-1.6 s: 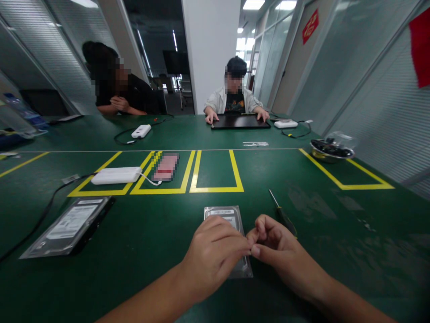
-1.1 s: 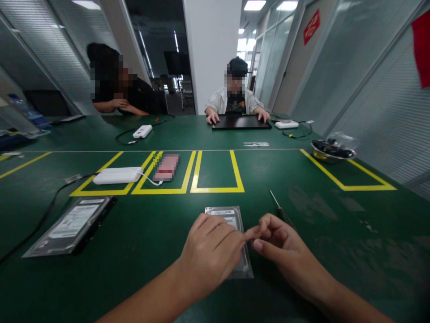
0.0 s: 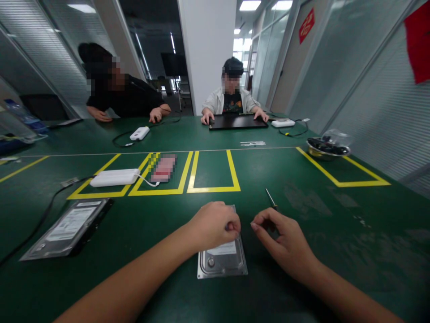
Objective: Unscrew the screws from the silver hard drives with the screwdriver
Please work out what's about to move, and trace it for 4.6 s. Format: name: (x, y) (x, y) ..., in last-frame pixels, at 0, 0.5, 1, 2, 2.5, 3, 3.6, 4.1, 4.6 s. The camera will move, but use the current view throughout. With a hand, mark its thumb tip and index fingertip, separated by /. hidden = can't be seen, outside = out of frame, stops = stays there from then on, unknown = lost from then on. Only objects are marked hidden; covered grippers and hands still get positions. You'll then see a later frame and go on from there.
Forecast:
left hand: (234, 231)/(236, 235) (238, 228)/(239, 234) (246, 234)/(247, 234) (249, 236)/(254, 236) (247, 236)/(243, 238) (245, 238)/(242, 240) (246, 238)/(242, 240) (232, 232)/(230, 235) (229, 235)/(227, 237)
right hand: (255, 225)/(256, 229) (254, 227)/(255, 230) (248, 230)/(254, 231) (253, 231)/(258, 226) (250, 235)/(258, 228) (250, 236)/(258, 228) (250, 234)/(265, 230) (252, 233)/(255, 239) (243, 233)/(245, 242)

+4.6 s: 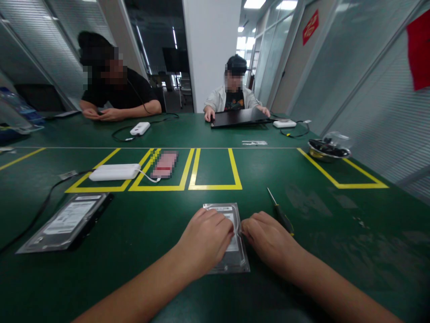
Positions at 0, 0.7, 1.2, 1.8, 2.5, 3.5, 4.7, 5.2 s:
black and yellow screwdriver: (280, 214) (280, 214) (280, 214) (280, 214) (280, 214) (277, 197) (271, 210) (268, 213)
left hand: (231, 232)/(229, 234) (230, 231)/(228, 234) (233, 234)/(230, 235) (238, 242)/(237, 237) stops
right hand: (245, 230)/(247, 240) (243, 233)/(245, 242) (244, 232)/(247, 239) (249, 233)/(249, 236) (251, 232)/(252, 236) (280, 200)/(284, 191) (282, 201)/(278, 195) (270, 214)/(268, 198)

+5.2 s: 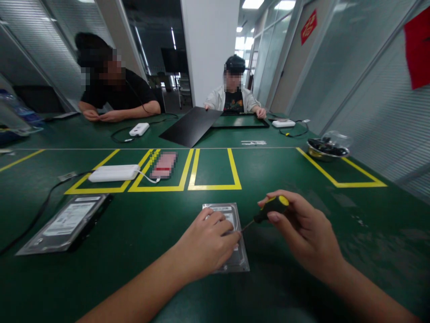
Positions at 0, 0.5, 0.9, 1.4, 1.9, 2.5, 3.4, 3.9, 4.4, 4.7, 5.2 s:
black and yellow screwdriver: (266, 213) (252, 211) (248, 210) (251, 208) (249, 210) stops
right hand: (269, 213)/(267, 198) (258, 215)/(249, 199) (254, 212)/(249, 206) (251, 208)/(253, 204) (253, 206)/(242, 198) (254, 206)/(246, 200) (257, 204)/(247, 196) (255, 206)/(245, 200) (252, 206)/(246, 200) (257, 205)/(247, 197) (258, 206)/(252, 199)

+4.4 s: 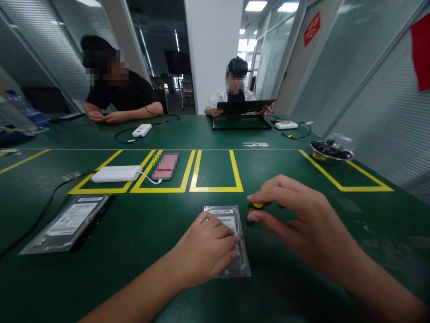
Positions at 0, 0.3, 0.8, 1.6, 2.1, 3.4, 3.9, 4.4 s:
left hand: (237, 253)/(241, 244) (237, 253)/(241, 243) (237, 252)/(241, 243) (237, 253)/(242, 243) (243, 290)/(243, 244) (235, 288)/(243, 242) stops
right hand: (255, 211)/(249, 205) (260, 210)/(250, 202) (261, 211)/(255, 204) (255, 207)/(254, 204) (255, 209)/(258, 206) (261, 212)/(253, 203) (261, 215)/(249, 206) (265, 211)/(249, 200)

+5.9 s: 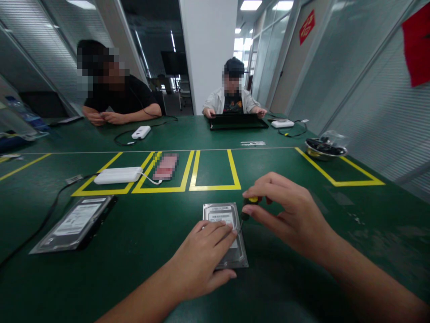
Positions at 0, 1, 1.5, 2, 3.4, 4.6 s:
left hand: (234, 277)/(241, 236) (234, 277)/(242, 235) (234, 277)/(241, 235) (234, 277)/(241, 235) (236, 234)/(240, 227) (236, 234)/(238, 228)
right hand: (250, 205)/(244, 198) (258, 204)/(241, 199) (258, 202)/(243, 198) (251, 204)/(247, 201) (259, 204)/(242, 197) (254, 204)/(245, 200)

